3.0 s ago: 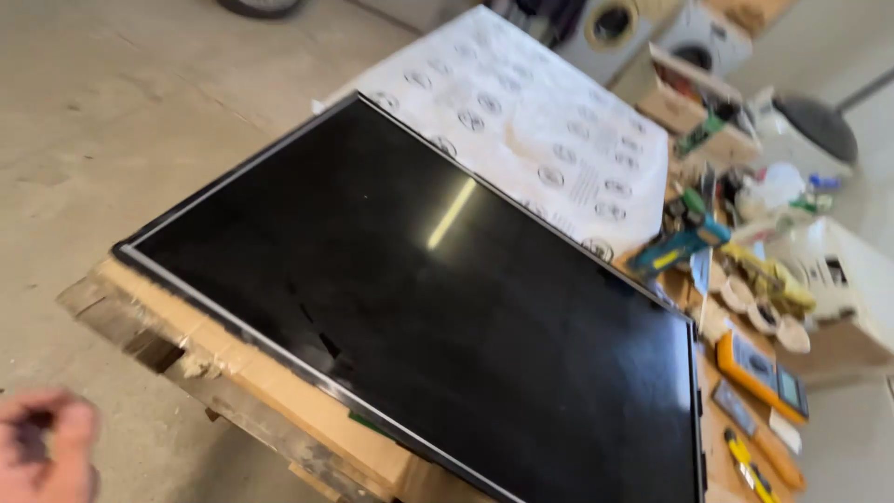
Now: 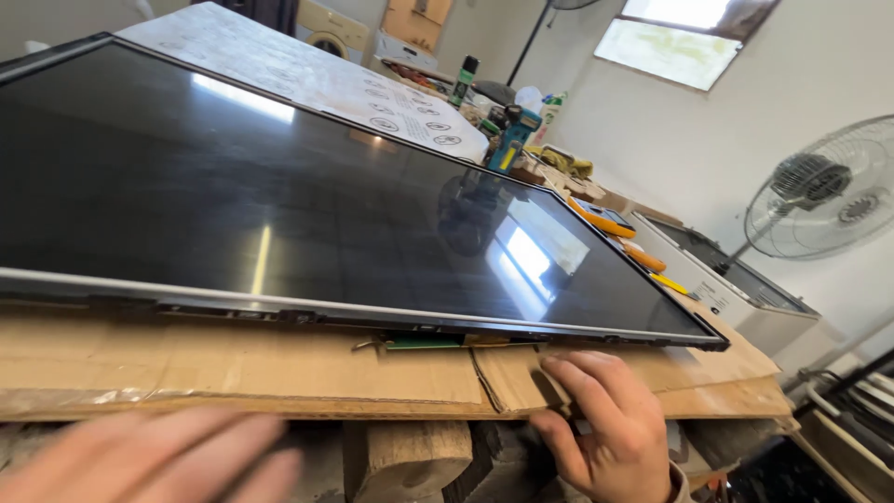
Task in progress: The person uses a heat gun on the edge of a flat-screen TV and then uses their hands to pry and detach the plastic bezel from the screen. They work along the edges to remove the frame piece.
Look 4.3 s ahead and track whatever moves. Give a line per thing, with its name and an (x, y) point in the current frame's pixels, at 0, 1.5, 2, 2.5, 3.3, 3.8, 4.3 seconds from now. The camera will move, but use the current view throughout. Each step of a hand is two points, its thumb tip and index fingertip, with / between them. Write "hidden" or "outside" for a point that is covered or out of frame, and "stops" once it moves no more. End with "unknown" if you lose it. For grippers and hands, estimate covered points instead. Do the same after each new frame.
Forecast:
black flat-screen TV panel with bezel: (314, 210) hidden (265, 222) (343, 188) (326, 180) (325, 189) (312, 190)

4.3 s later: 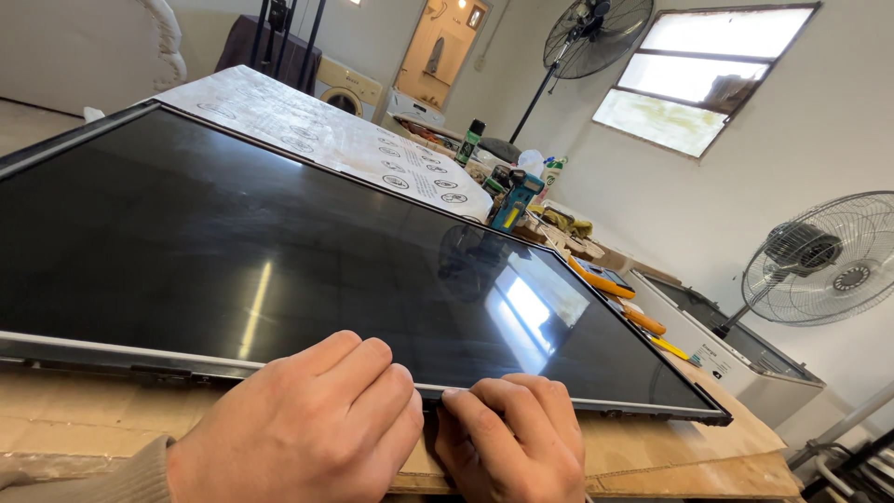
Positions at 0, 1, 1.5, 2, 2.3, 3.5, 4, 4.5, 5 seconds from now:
black flat-screen TV panel with bezel: (314, 258) (267, 288) (239, 288) (236, 289) (235, 285) (228, 270) (226, 265) (231, 267) (237, 264)
left hand: (379, 428)/(368, 414) (251, 444)/(275, 377) (265, 446)/(275, 394) (274, 444)/(271, 413) (271, 450)/(273, 414) (203, 406)/(225, 354) (221, 398)/(215, 362) (226, 382)/(224, 356) (221, 392)/(210, 373)
right hand: (454, 405)/(456, 391) (417, 413)/(421, 392) (366, 401)/(375, 385) (364, 400)/(373, 381) (362, 402)/(371, 382) (356, 373)/(351, 343) (357, 365)/(347, 341) (351, 371)/(345, 346) (351, 368)/(343, 348)

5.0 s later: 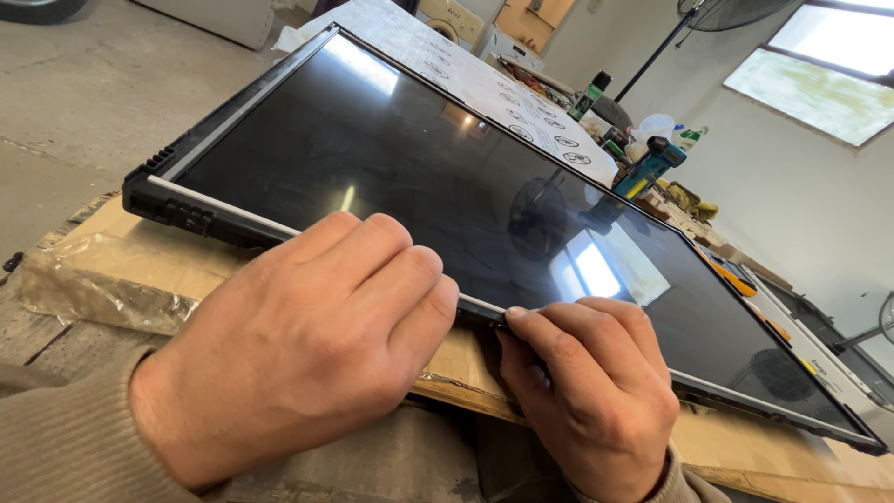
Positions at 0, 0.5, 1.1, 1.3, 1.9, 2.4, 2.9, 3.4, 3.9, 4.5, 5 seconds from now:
black flat-screen TV panel with bezel: (440, 200) (448, 212) (444, 225) (450, 228) (446, 227) (444, 223) (429, 227) (418, 218) (411, 221) (405, 215) (409, 222)
left hand: (418, 321)/(413, 300) (411, 337)/(408, 315) (406, 340)/(394, 334) (407, 333)/(401, 324) (405, 314)/(380, 318) (415, 309)/(384, 318) (310, 275)/(322, 242) (275, 257)/(295, 228) (266, 271)/(290, 234) (278, 274)/(289, 244) (279, 277)/(294, 242)
right hand: (511, 333)/(520, 311) (504, 340)/(510, 320) (496, 342)/(500, 336) (495, 337)/(497, 328) (478, 312)/(483, 319) (449, 304)/(459, 310) (454, 296)/(458, 303) (434, 304)/(459, 276) (388, 292)/(383, 259) (389, 276)/(387, 275) (392, 278)/(392, 280)

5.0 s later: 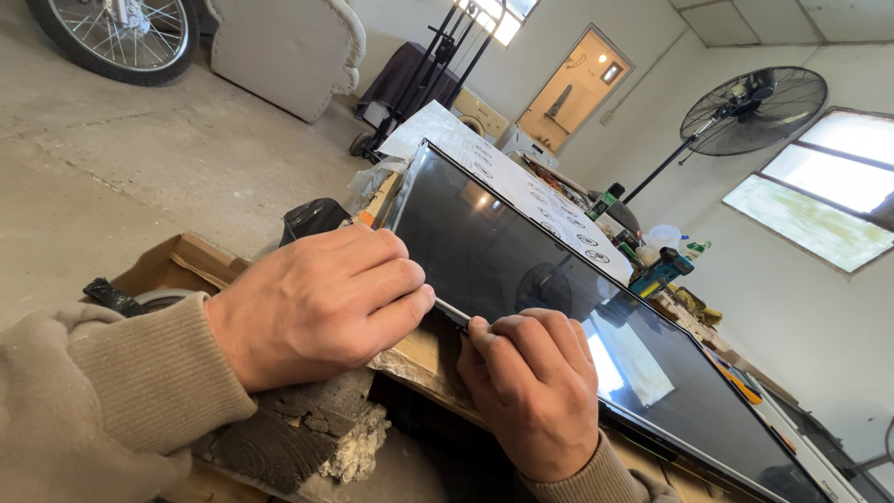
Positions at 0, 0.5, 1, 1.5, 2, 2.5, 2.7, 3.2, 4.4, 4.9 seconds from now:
black flat-screen TV panel with bezel: (503, 289) (519, 286) (531, 302) (546, 303) (625, 315) (630, 310) (633, 312) (640, 319) stops
left hand: (396, 316)/(417, 290) (375, 282)/(392, 246) (364, 299)/(376, 267) (546, 443)/(608, 404) (649, 480)/(682, 444) (637, 466)/(671, 428) (641, 474)/(670, 430) (640, 479)/(667, 444) (638, 475)/(669, 438) (642, 478)/(674, 440)
right hand: (471, 332)/(477, 334) (522, 365)/(539, 346) (695, 495)/(737, 487) outside outside outside outside outside outside outside

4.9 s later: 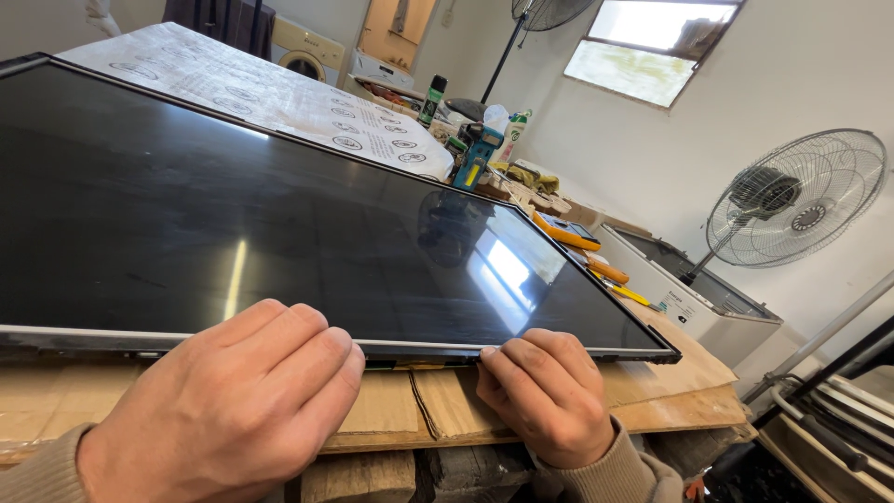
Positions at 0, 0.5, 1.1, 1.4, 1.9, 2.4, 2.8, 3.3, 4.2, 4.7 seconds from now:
black flat-screen TV panel with bezel: (277, 224) (264, 224) (247, 228) (229, 228) (210, 229) (205, 229) (218, 223) (303, 211) (396, 209) (392, 212)
left hand: (321, 401)/(343, 343) (315, 405)/(337, 349) (310, 378)/(323, 341) (314, 377)/(320, 343) (317, 399)/(297, 399) (326, 396)/(301, 396) (301, 403)/(284, 391) (316, 367)/(336, 324) (540, 349)/(529, 350) (539, 355)/(526, 358)
right hand: (490, 356)/(492, 345) (489, 355)/(486, 346) (457, 367)/(469, 350) (374, 364)/(371, 342) (369, 376)/(369, 342) (371, 383)/(368, 343) (387, 374)/(380, 347) (583, 357)/(587, 344) (569, 351)/(583, 334) (567, 362)/(578, 341)

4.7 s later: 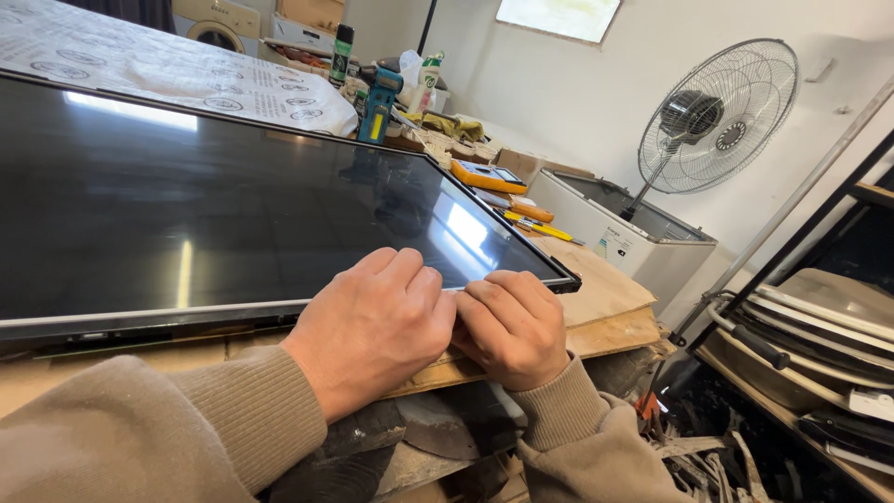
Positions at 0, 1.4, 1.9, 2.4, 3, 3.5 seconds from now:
black flat-screen TV panel with bezel: (212, 203) (120, 193) (211, 219) (280, 201) (340, 223) (328, 223)
right hand: (453, 315)/(458, 293) (477, 271)/(485, 261) (472, 273)/(480, 255) (465, 257)/(476, 243) (484, 280)/(494, 270) (482, 277)/(492, 264)

